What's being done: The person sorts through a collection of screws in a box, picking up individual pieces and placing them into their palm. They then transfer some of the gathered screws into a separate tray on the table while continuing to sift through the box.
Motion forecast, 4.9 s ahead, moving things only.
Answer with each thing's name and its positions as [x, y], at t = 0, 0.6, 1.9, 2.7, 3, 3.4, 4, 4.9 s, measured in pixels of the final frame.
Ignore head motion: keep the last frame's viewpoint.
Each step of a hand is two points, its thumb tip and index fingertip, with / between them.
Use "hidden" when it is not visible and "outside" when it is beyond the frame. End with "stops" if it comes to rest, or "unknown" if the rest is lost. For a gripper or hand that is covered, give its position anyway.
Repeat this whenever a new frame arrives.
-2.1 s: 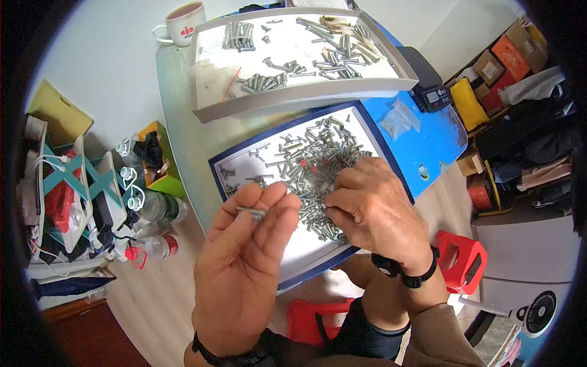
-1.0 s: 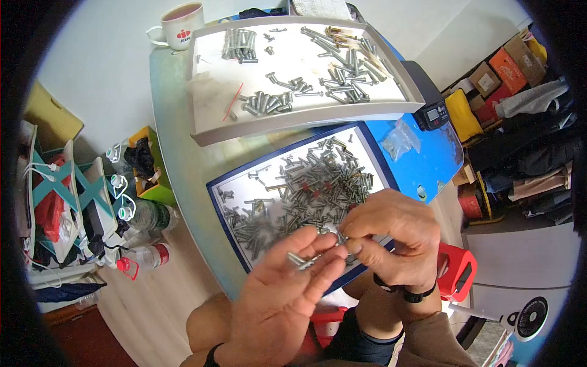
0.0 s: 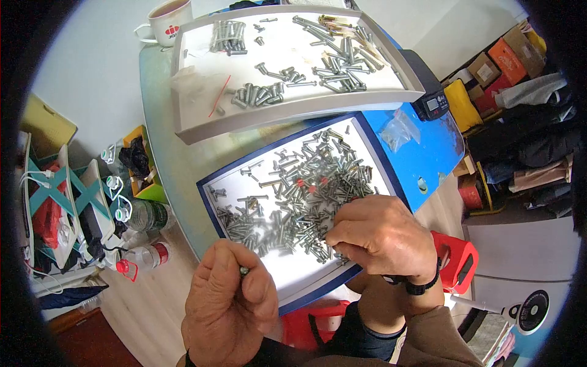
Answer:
bunch of silver screws: [243, 271] [274, 282] [318, 264] [224, 243] [205, 242] [185, 240] [188, 239] [189, 247]
silver screw: hidden [333, 226] [324, 253] hidden hidden hidden hidden hidden
left hand: [206, 246]/[246, 248] [243, 254]/[271, 253] [293, 249]/[334, 212] [193, 223]/[225, 194] [166, 217]/[193, 195] [147, 226]/[179, 194] [153, 220]/[186, 188] [160, 234]/[185, 202]
right hand: [340, 248]/[340, 241] [339, 232]/[344, 223] [361, 244]/[358, 230] [357, 226]/[343, 209] [338, 245]/[310, 223] [329, 243]/[304, 221] [298, 251]/[282, 232] [296, 256]/[273, 240]

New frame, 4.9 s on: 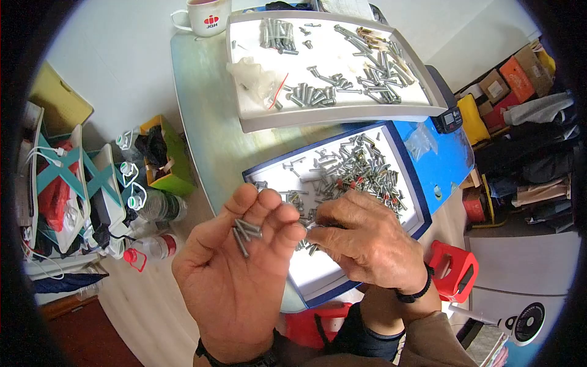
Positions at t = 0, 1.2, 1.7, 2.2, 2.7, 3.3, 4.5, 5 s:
bunch of silver screws: [245, 234] [331, 248] [327, 251] [222, 228] [222, 235] [232, 229] [322, 243] [263, 220]
brass-tinted screw: hidden [341, 234] [336, 239] [226, 216] [227, 224] [238, 218] hidden hidden
left hand: [210, 220]/[248, 188] [289, 215]/[350, 195] [281, 220]/[346, 197] [164, 218]/[214, 173] [165, 223]/[215, 180] [180, 216]/[231, 180] [285, 214]/[340, 196] [234, 211]/[257, 169]
right hand: [332, 249]/[315, 233] [352, 240]/[353, 226] [358, 247]/[349, 230] [355, 239]/[335, 222] [324, 253]/[292, 232] [316, 257]/[297, 233] [343, 248]/[342, 235] [374, 226]/[373, 213]

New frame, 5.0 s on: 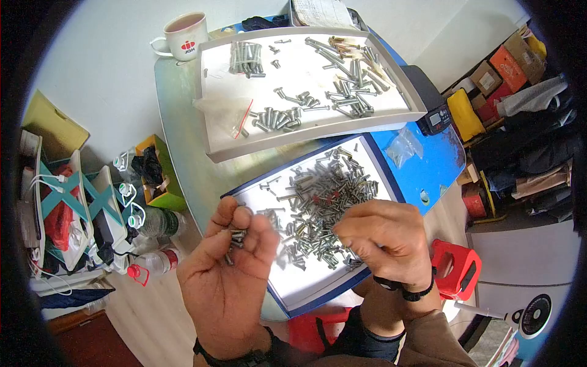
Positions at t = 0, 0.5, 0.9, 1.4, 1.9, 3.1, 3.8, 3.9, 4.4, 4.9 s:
bunch of silver screws: [236, 241] [225, 249] [217, 255] [235, 252] [274, 253] [320, 256] [320, 254] [319, 252] [225, 258] [202, 248]
silver screw: hidden hidden hidden hidden [341, 240] [326, 245] [315, 244] [315, 242] hidden hidden
left hand: [210, 234]/[228, 196] [198, 228]/[219, 197] [204, 233]/[216, 198] [213, 239]/[234, 207] [248, 243]/[285, 221] [299, 239]/[330, 207] [319, 248]/[322, 209] [321, 249]/[325, 212] [204, 250]/[213, 204] [182, 223]/[191, 209]
right hand: [345, 241]/[342, 229] [353, 236]/[350, 230] [342, 275]/[348, 269] [345, 255]/[351, 250] [349, 243]/[349, 237] [348, 258]/[343, 245] [332, 261]/[333, 246] [334, 259]/[334, 245] [351, 244]/[349, 233] [342, 248]/[335, 235]

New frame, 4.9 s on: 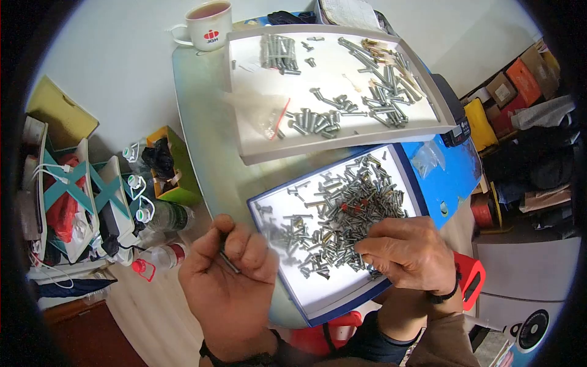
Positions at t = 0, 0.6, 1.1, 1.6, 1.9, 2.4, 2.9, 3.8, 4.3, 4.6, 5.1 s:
bunch of silver screws: [227, 257] [217, 243] [215, 245] [215, 256] [224, 256] [241, 257] [266, 247] [306, 233] [309, 232] [307, 231] [311, 223]
left hand: [204, 228]/[216, 214] [194, 213]/[198, 198] [195, 215]/[201, 198] [196, 225]/[202, 206] [206, 226]/[216, 208] [221, 229]/[233, 204] [242, 216]/[263, 189] [284, 202]/[299, 183] [289, 201]/[300, 183] [286, 200]/[297, 183] [280, 204]/[315, 177]
right hand: [369, 258]/[364, 245] [336, 243]/[292, 224] [360, 254]/[330, 238] [383, 242]/[358, 226] [397, 248]/[372, 237] [398, 231]/[377, 207] [388, 277]/[368, 258] [410, 238]/[403, 218] [420, 256]/[411, 238] [410, 241]/[404, 222] [387, 235]/[388, 225]

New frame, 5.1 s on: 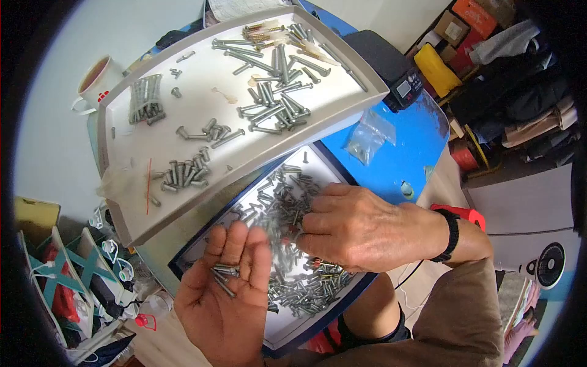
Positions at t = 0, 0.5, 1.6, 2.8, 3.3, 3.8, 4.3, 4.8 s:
bunch of silver screws: [225, 275] [236, 276] [287, 286] [236, 293] [224, 293] [291, 293] [220, 302] [221, 294]
left hand: [191, 264]/[212, 227] [196, 261]/[237, 217] [246, 258]/[302, 234] [219, 278]/[226, 242] [201, 277]/[208, 247] [262, 272]/[287, 253] [192, 284]/[201, 270] [193, 275]/[199, 264]
right hand: [326, 257]/[323, 245] [325, 254]/[330, 246] [326, 252]/[315, 239] [361, 253]/[351, 239] [348, 253]/[348, 240] [334, 309]/[313, 298] [332, 223]/[298, 207] [356, 265]/[329, 252]

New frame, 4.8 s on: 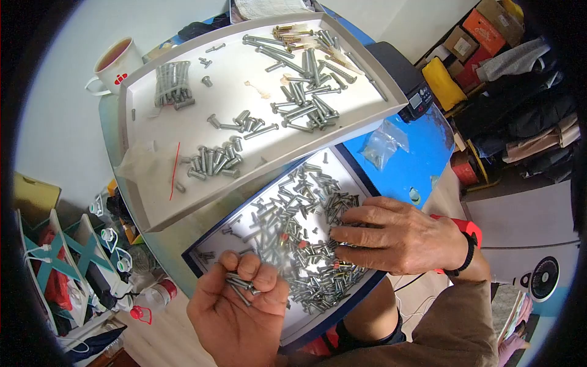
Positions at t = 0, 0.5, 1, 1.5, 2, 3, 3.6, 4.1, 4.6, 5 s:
bunch of silver screws: [240, 286] [238, 276] [241, 275] [255, 271] [274, 271] [281, 276] [230, 284] [237, 272] [237, 292] [218, 293]
left hand: [210, 266]/[222, 254] [209, 256]/[217, 244] [209, 257]/[219, 242] [223, 263]/[252, 229] [243, 266]/[279, 228] [241, 261]/[286, 223] [193, 272]/[229, 227] [209, 269]/[223, 220] [220, 293]/[212, 246] [198, 283]/[198, 240]
right hand: [368, 263]/[344, 249] [383, 256]/[368, 241] [369, 223]/[352, 203] [353, 213]/[350, 204] [338, 262]/[329, 245] [366, 295]/[343, 288] [367, 245]/[350, 230] [369, 253]/[352, 236] [364, 278]/[347, 264] [354, 265]/[337, 245]

